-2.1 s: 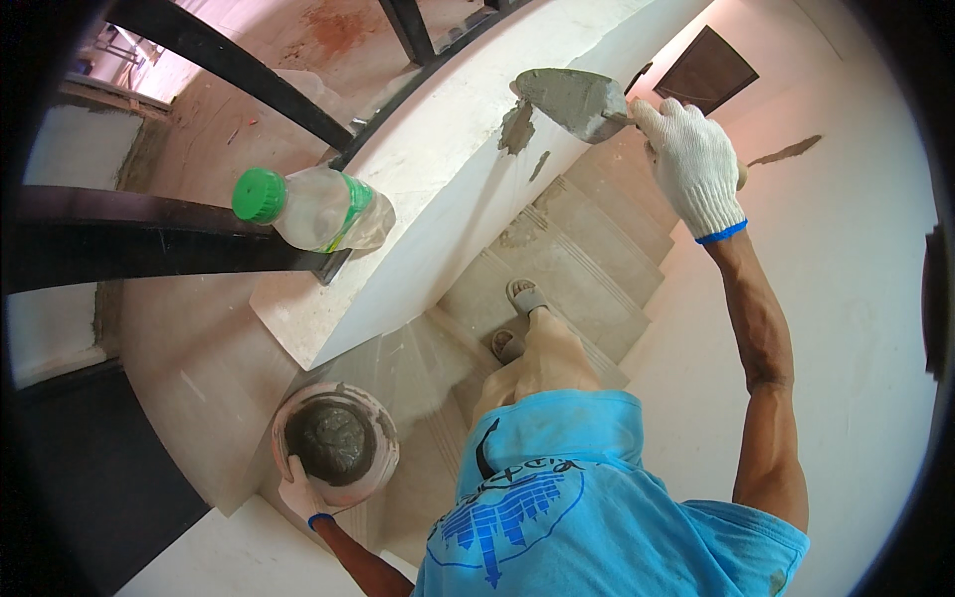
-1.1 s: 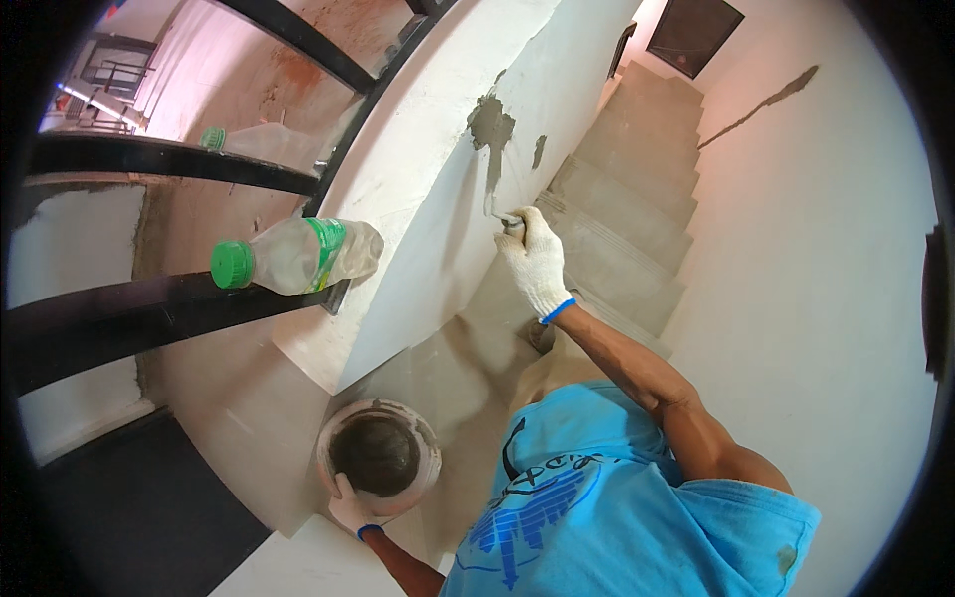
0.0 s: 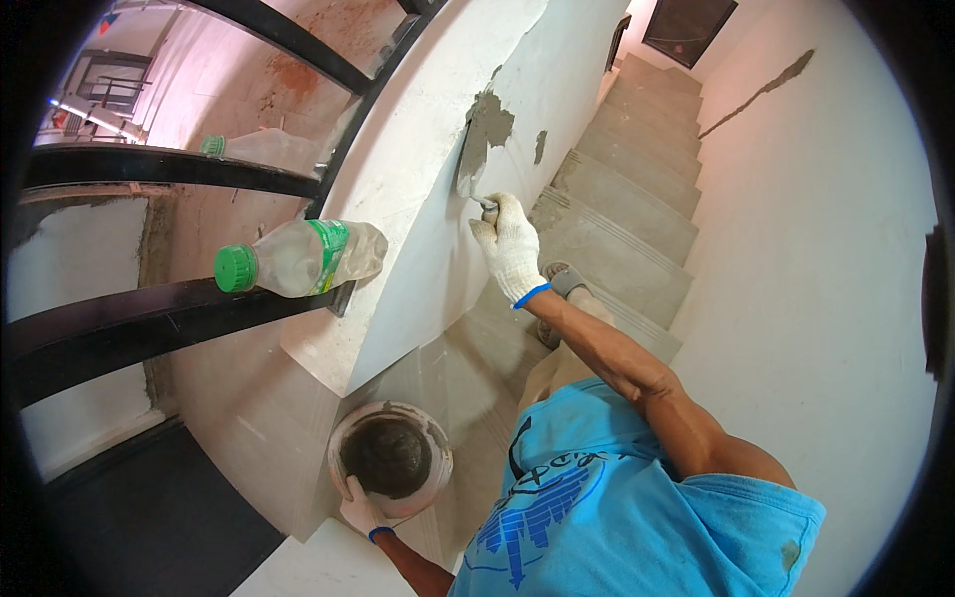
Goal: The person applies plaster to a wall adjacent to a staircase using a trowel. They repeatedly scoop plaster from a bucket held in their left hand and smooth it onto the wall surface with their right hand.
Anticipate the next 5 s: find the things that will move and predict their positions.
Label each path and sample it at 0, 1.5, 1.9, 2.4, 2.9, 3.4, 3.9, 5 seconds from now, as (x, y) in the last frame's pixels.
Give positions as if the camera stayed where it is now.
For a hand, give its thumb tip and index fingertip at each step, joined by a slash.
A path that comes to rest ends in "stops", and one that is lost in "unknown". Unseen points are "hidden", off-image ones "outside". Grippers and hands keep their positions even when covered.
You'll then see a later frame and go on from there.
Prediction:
metal trowel with wooden handle: (470, 169) (467, 187) (487, 171) (477, 164) (482, 158) (486, 170) (494, 141) (504, 121)
right hand: (475, 224)/(491, 202) (474, 245)/(488, 220) (489, 234)/(503, 211) (483, 230)/(498, 206) (486, 223)/(500, 200) (489, 234)/(504, 209) (503, 198)/(516, 176) (522, 164)/(532, 146)

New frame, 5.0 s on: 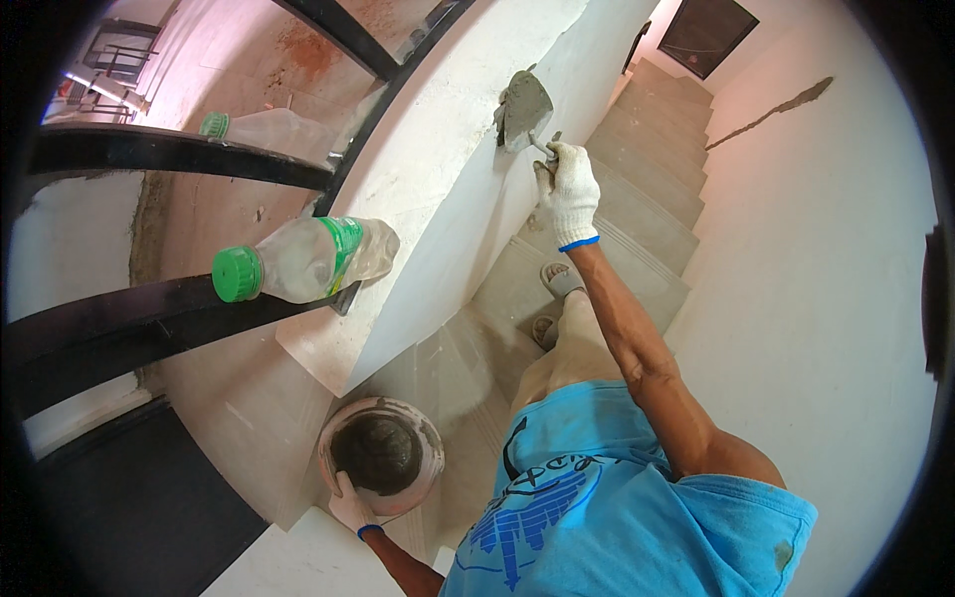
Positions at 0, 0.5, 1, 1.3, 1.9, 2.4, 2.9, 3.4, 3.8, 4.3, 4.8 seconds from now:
metal trowel with wooden handle: (524, 119) (524, 118) (529, 114) (541, 112) (544, 162) (537, 131) (535, 154) (510, 145) (501, 190) (576, 182) (541, 196)
right hand: (538, 166)/(551, 148) (541, 163)/(553, 144) (542, 161)/(555, 143) (544, 163)/(559, 143) (554, 221)/(558, 200) (545, 195)/(553, 173) (537, 219)/(547, 197) (506, 210)/(521, 191) (505, 252)/(516, 231) (570, 256)/(570, 241) (530, 265)/(541, 251)

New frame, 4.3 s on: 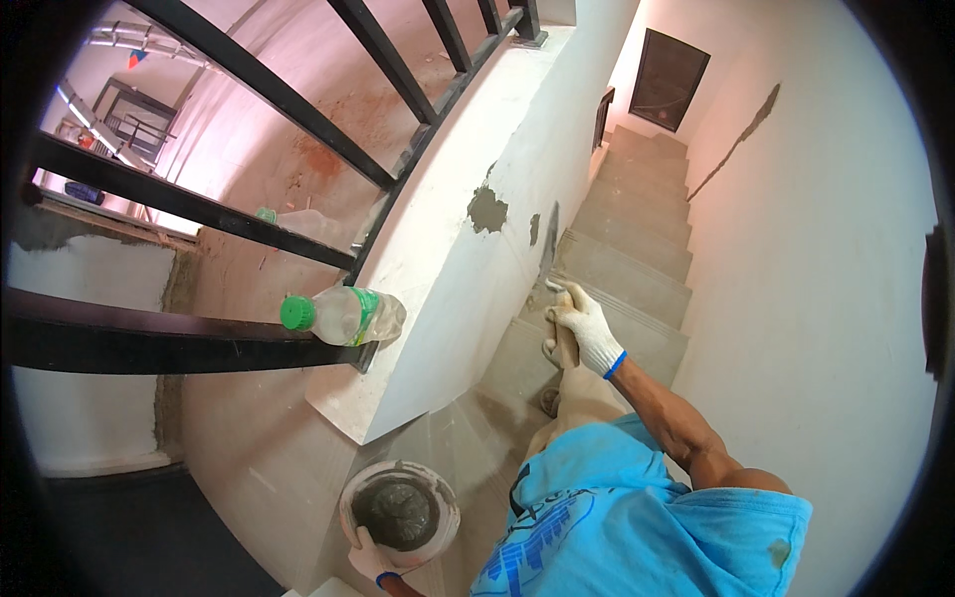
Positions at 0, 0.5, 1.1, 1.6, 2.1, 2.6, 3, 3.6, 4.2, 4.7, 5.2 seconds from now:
metal trowel with wooden handle: (549, 254) (524, 271) (492, 250) (467, 273) (471, 262) (484, 234) (483, 257) (498, 264) (496, 254) (487, 251) (490, 242)
right hand: (552, 317)/(551, 305) (522, 331)/(531, 319) (483, 307)/(497, 294) (474, 331)/(487, 309) (471, 323)/(486, 303) (481, 299)/(497, 277) (484, 319)/(497, 296) (496, 322)/(509, 302) (491, 306)/(506, 290) (484, 305)/(494, 288) (489, 295)/(501, 280)

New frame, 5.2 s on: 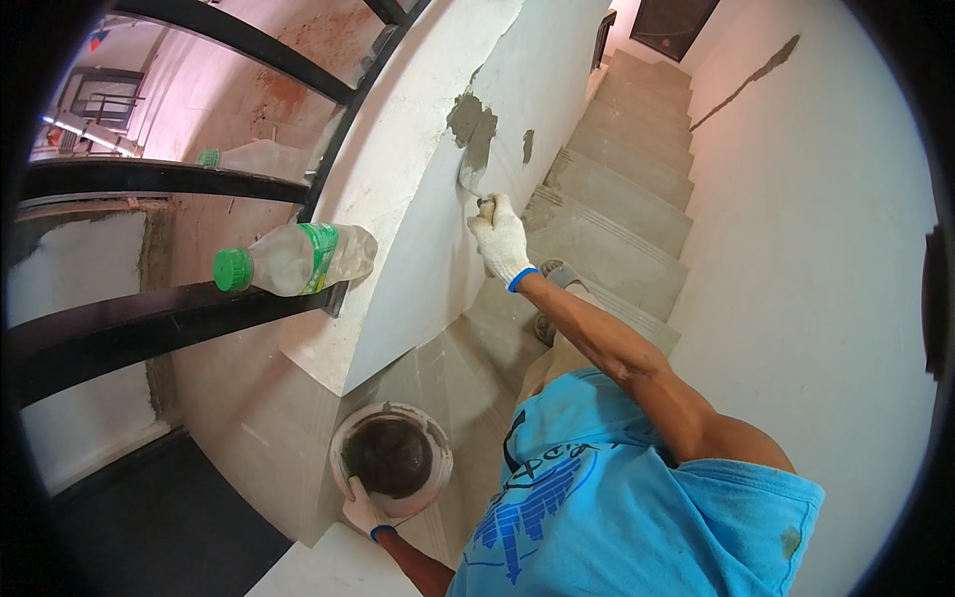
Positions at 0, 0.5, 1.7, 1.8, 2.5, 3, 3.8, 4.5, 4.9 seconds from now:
metal trowel with wooden handle: (475, 161) (479, 167) (491, 165) (489, 162) (479, 178) (456, 174) (468, 180) (474, 165) (485, 166)
right hand: (475, 220)/(487, 203) (476, 222)/(489, 207) (488, 219)/(496, 210) (485, 219)/(494, 210) (478, 231)/(489, 218) (462, 235)/(473, 215) (469, 238)/(481, 217) (473, 228)/(488, 205) (480, 223)/(498, 203)

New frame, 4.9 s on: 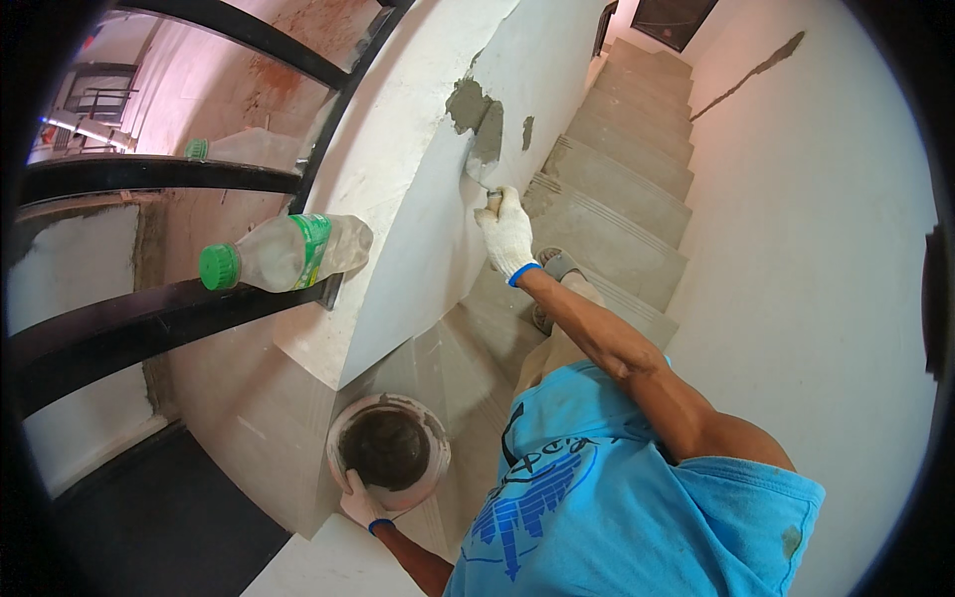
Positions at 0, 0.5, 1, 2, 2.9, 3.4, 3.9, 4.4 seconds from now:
metal trowel with wooden handle: (485, 152) (484, 153) (478, 160) (481, 155) (477, 178) (469, 186) (453, 193) (454, 187)
right hand: (479, 210)/(498, 190) (478, 208)/(494, 189) (477, 216)/(486, 200) (474, 209)/(485, 196) (470, 236)/(479, 222) (464, 251)/(473, 230) stops

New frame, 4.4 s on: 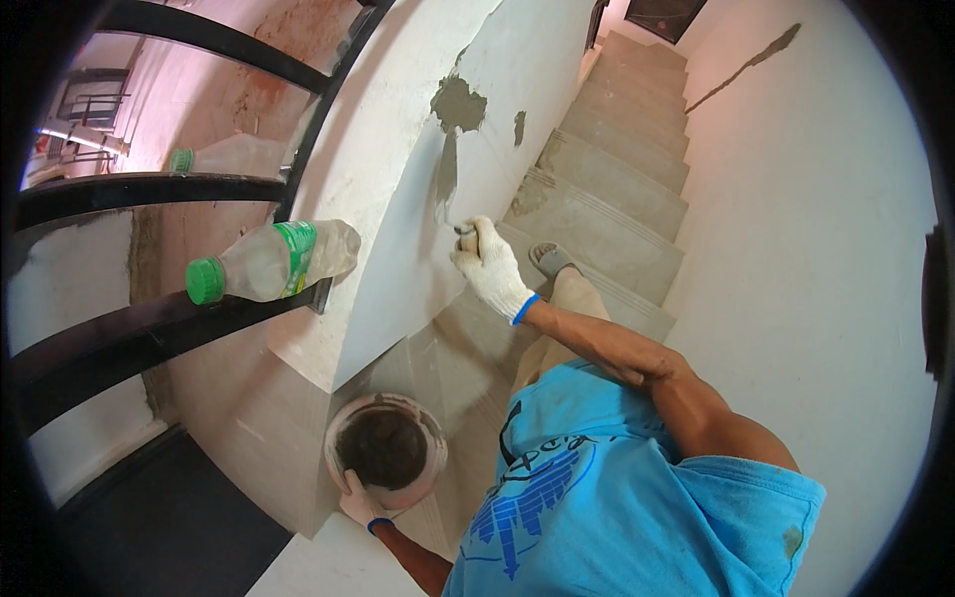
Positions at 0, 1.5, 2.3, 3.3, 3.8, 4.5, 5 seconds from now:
metal trowel with wooden handle: (445, 185) (473, 153) (448, 169) (452, 142) (527, 219) (631, 271) (632, 276)
right hand: (455, 255)/(464, 230) (475, 215)/(487, 191) (461, 231)/(471, 206) (465, 215)/(473, 190) (565, 257)/(565, 240) (644, 307)/(651, 296) (647, 308)/(654, 296)

